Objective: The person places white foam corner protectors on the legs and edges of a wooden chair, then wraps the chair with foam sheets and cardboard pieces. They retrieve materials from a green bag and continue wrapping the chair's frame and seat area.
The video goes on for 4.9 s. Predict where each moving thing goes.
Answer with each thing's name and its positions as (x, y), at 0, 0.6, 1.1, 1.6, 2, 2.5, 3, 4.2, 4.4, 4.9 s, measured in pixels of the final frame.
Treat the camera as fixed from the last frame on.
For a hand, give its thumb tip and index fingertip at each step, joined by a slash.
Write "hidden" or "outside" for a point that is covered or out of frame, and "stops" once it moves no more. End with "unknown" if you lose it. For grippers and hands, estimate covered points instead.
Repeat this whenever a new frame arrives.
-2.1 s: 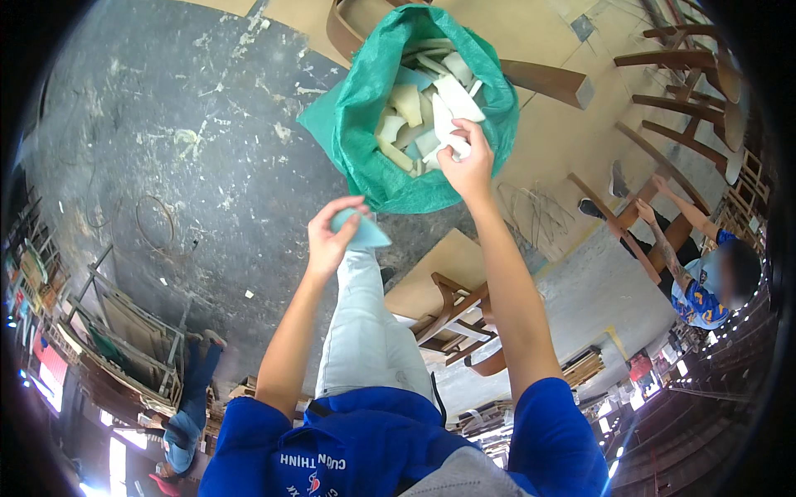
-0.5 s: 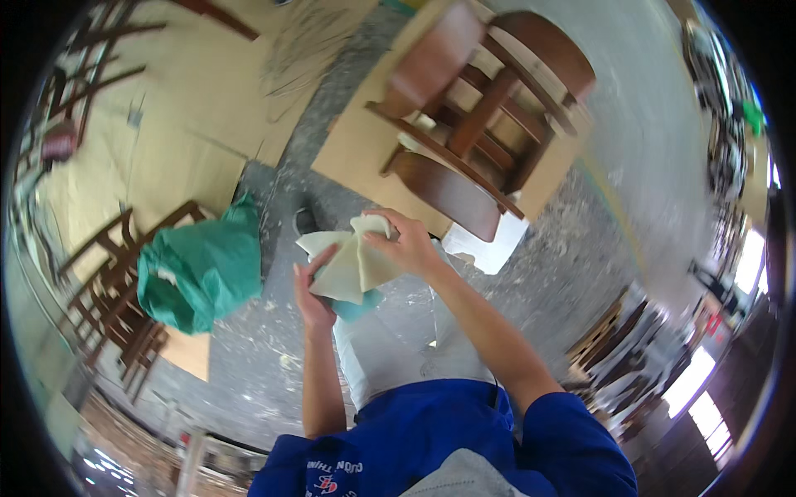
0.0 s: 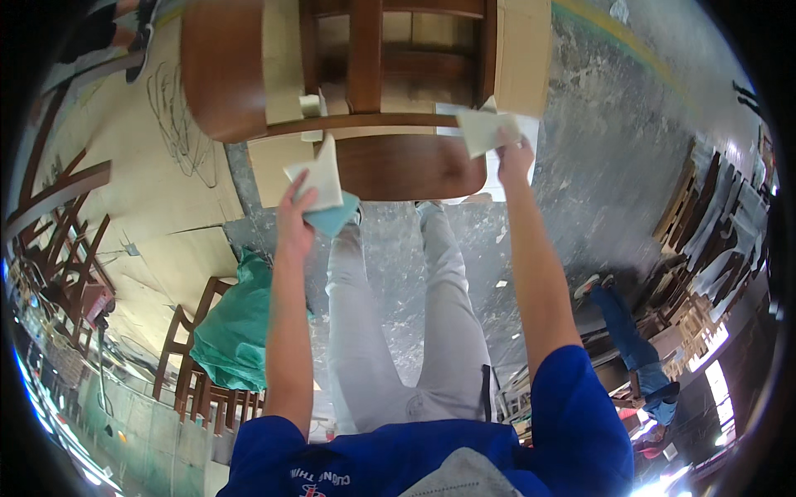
light blue foam piece: (332, 216) (358, 182) (299, 192) (352, 120) outside outside stops
white triangular foam piece: (323, 176) (357, 145) (327, 118) (319, 112) stops
small white foam wedge: (297, 173) (323, 123) (250, 187) (275, 104) outside outside outside stops
left hand: (314, 191)/(310, 175) (341, 154)/(335, 141) (289, 198)/(276, 189) (337, 125)/(324, 107) outside outside (341, 20)/(341, 18) (251, 350)/(246, 342) (252, 354)/(248, 345) (250, 357)/(249, 347)
right hand: (498, 129)/(507, 129) (458, 132)/(466, 131) (337, 116)/(346, 114) (370, 124)/(369, 133) outside outside (520, 29)/(518, 32) (239, 358)/(231, 357) (245, 344)/(235, 339) (222, 353)/(212, 348)

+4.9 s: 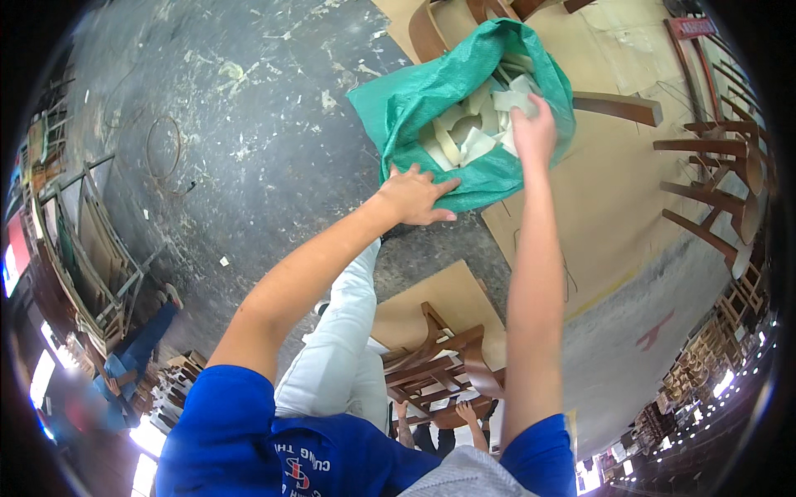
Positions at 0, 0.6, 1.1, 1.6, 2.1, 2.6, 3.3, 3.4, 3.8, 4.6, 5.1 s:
small white foam rectangle: hidden hidden hidden hidden hidden (435, 191) (463, 215) stops
small white foam square: hidden hidden hidden hidden hidden hidden hidden hidden (405, 427) (363, 382) (366, 388)
large white foam triangle: hidden (549, 121) (501, 158) (503, 157) (495, 155) (453, 288) (424, 387) (411, 397) (394, 406) (425, 351) (410, 372)
white foam strip: hidden hidden hidden hidden (525, 98) (504, 251) hidden hidden hidden (429, 376) (420, 396)
small cream foam scrap: hidden hidden hidden hidden hidden hidden hidden (442, 402) (419, 422) (441, 373) (432, 388)
left hand: (453, 220)/(455, 182) (451, 220)/(455, 183) (447, 223)/(451, 187) (447, 216)/(451, 180) (437, 214)/(445, 181) (470, 213)/(487, 200) (431, 389)/(431, 372) (420, 395)/(428, 378) (401, 412)/(410, 399) (428, 360)/(436, 347) (418, 376)/(424, 366)
right hand: (512, 111)/(532, 96) (538, 100)/(547, 103) (506, 120)/(510, 117) (516, 124)/(521, 125) (516, 125)/(522, 126) (481, 263)/(477, 257) (455, 385)/(454, 377) (441, 397)/(440, 387) (396, 417)/(399, 408) (358, 374)/(356, 370) (390, 378)/(389, 369)

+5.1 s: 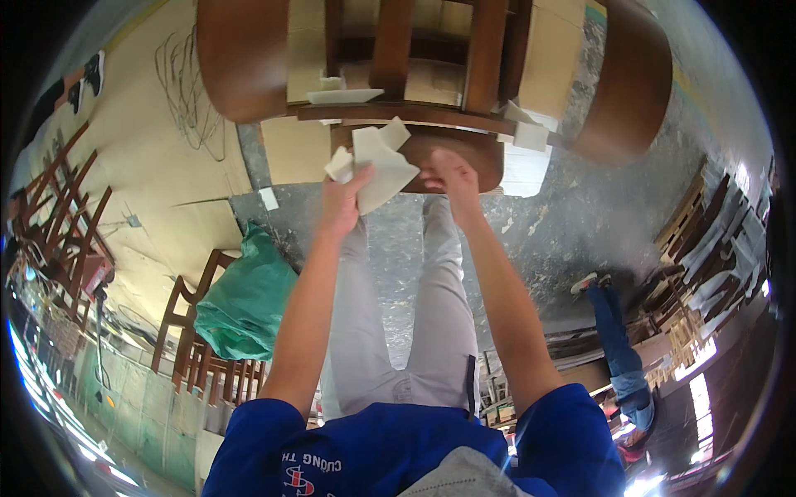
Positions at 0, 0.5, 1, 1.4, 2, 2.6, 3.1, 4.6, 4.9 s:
large white foam triangle: (383, 171) (382, 112) (351, 110) (339, 114) (339, 114) (339, 114) (339, 114) hidden hidden
white foam strip: (394, 134) (293, 162) (276, 192) (300, 159) outside outside outside hidden hidden
small cream foam scrap: (340, 165) (273, 191) (259, 218) (261, 185) outside outside outside hidden hidden
left hand: (369, 169)/(359, 151) (296, 179)/(290, 172) (281, 206)/(278, 198) (296, 176)/(292, 163) outside outside outside/(354, 5) (258, 319)/(256, 311) (255, 319)/(253, 312)
right hand: (443, 158)/(440, 152) (385, 134)/(392, 134) (345, 132)/(351, 136) (359, 148)/(355, 155) outside outside (544, 5)/(530, 7) (297, 283)/(305, 278) (287, 327)/(294, 319)

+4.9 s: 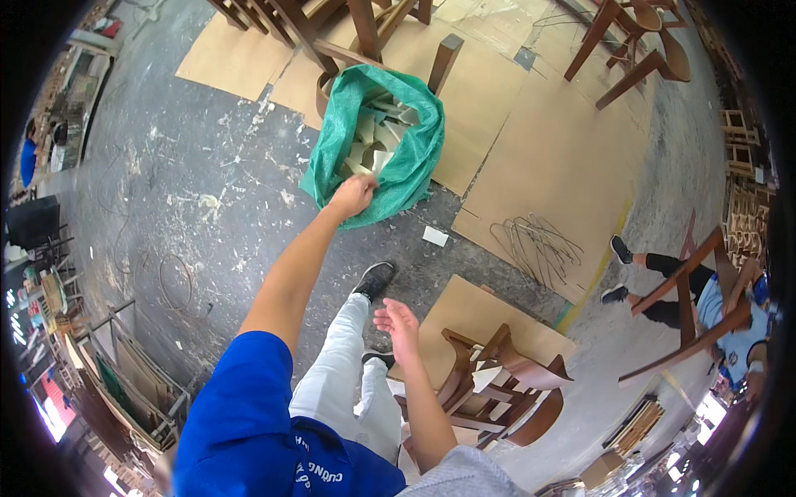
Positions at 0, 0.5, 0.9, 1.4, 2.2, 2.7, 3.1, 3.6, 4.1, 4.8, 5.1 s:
large cream foam square: hidden hidden hidden hidden (381, 115) (378, 129) (348, 182) (352, 173) (398, 196) (486, 437) (474, 484)
off-white tapered foam piece: hidden hidden hidden hidden hidden hidden (322, 180) (333, 162) (359, 189) (462, 408) (460, 445)
jagged cream foam piece: hidden hidden hidden hidden hidden (333, 106) (330, 141) (354, 132) (399, 153) (490, 401) (489, 435)
light blue foam square: hidden hidden hidden hidden hidden hidden (343, 202) (353, 206) (399, 316) (447, 420) (459, 446)
left hand: (371, 187)/(376, 183) (387, 175)/(375, 163) (390, 158)/(386, 159) (401, 164)/(396, 159) (365, 142)/(368, 129) (354, 136)/(351, 128) (317, 180)/(331, 166) (331, 170)/(344, 160) (362, 186)/(365, 171) (469, 410)/(473, 399) (472, 444)/(473, 435)
right hand: (393, 306)/(386, 303) (419, 345)/(416, 347) (411, 337)/(406, 337) (404, 341)/(399, 342) (403, 341)/(398, 340) (403, 341)/(398, 340) (427, 256)/(420, 252) (366, 170)/(371, 162) (400, 203)/(409, 186) (475, 435)/(472, 430) (459, 472)/(458, 470)

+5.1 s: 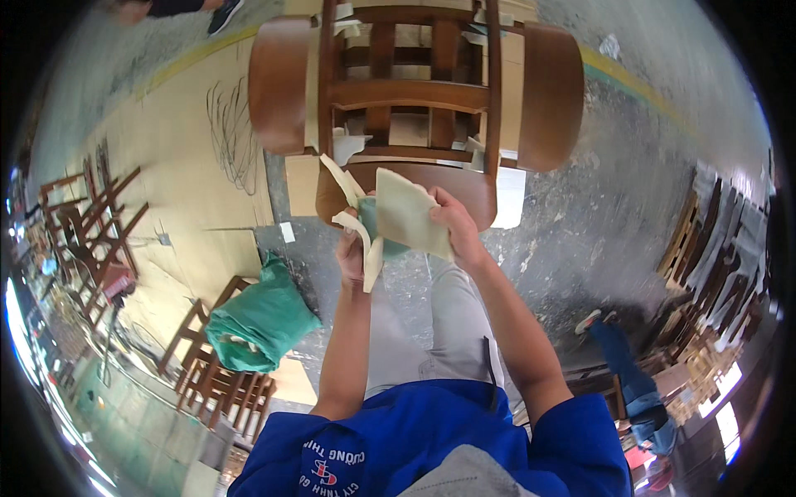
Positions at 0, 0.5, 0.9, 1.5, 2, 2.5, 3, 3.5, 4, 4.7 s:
large cream foam square: (410, 214) (493, 151) (488, 146) stops
small cream foam square: hidden (412, 147) (412, 147) (412, 147) (399, 136) (388, 128) (327, 155) stops
off-white tapered foam piece: (361, 242) (346, 213) (331, 214) (308, 238) (299, 258) (310, 243) (323, 213) (331, 187) (348, 8) hidden
jagged cream foam piece: (341, 179) (328, 167) (314, 170) (280, 197) (275, 221) (276, 205) (276, 180) (276, 155) (267, 180) (309, 126)
light blue foam square: (377, 226) (372, 217) (349, 218) hidden hidden (308, 228) (272, 202) (271, 181) (286, 201) (307, 154)
left hand: (347, 227)/(357, 203) (353, 194)/(347, 183) (328, 193)/(323, 188) (291, 211)/(288, 206) (285, 228)/(283, 225) (284, 216)/(283, 213) (284, 196)/(288, 195) (285, 174)/(288, 169) (284, 197)/(281, 188) (303, 152)/(294, 131)
right hand: (430, 211)/(427, 211) (503, 162)/(501, 164) (508, 165)/(516, 171) (413, 132)/(414, 123) (411, 117)/(410, 111) (412, 138)/(414, 132) (344, 163)/(353, 155) (302, 157)/(311, 157) (346, 9)/(354, 2) (314, 85)/(313, 89)

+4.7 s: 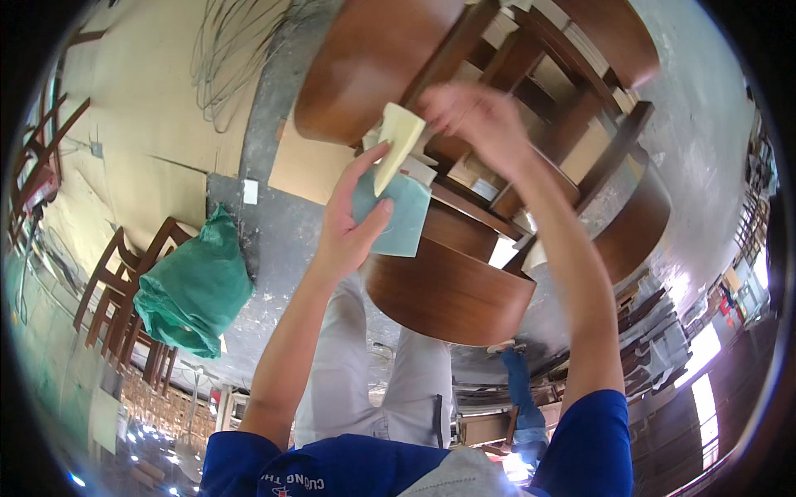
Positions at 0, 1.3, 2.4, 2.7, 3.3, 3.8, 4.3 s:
jagged cream foam piece: (397, 143) (633, 117) outside outside outside outside hidden
light blue foam square: (393, 214) (298, 322) (360, 349) (254, 360) (250, 358) (263, 367) (324, 428)
bunch of yellowish foam pieces: hidden hidden hidden (175, 305) (173, 295) (164, 337) (234, 407)
left hand: (386, 205)/(379, 151) (295, 324)/(253, 294) (205, 339)/(200, 331) (185, 307)/(179, 305) (175, 290)/(173, 296) (173, 335)/(159, 337) (240, 410)/(207, 382)
right hand: (454, 98)/(438, 94) (634, 121)/(638, 132) (350, 347)/(354, 334) (248, 361)/(252, 350) (243, 356)/(248, 346) (255, 365)/(260, 353) (314, 431)/(313, 410)

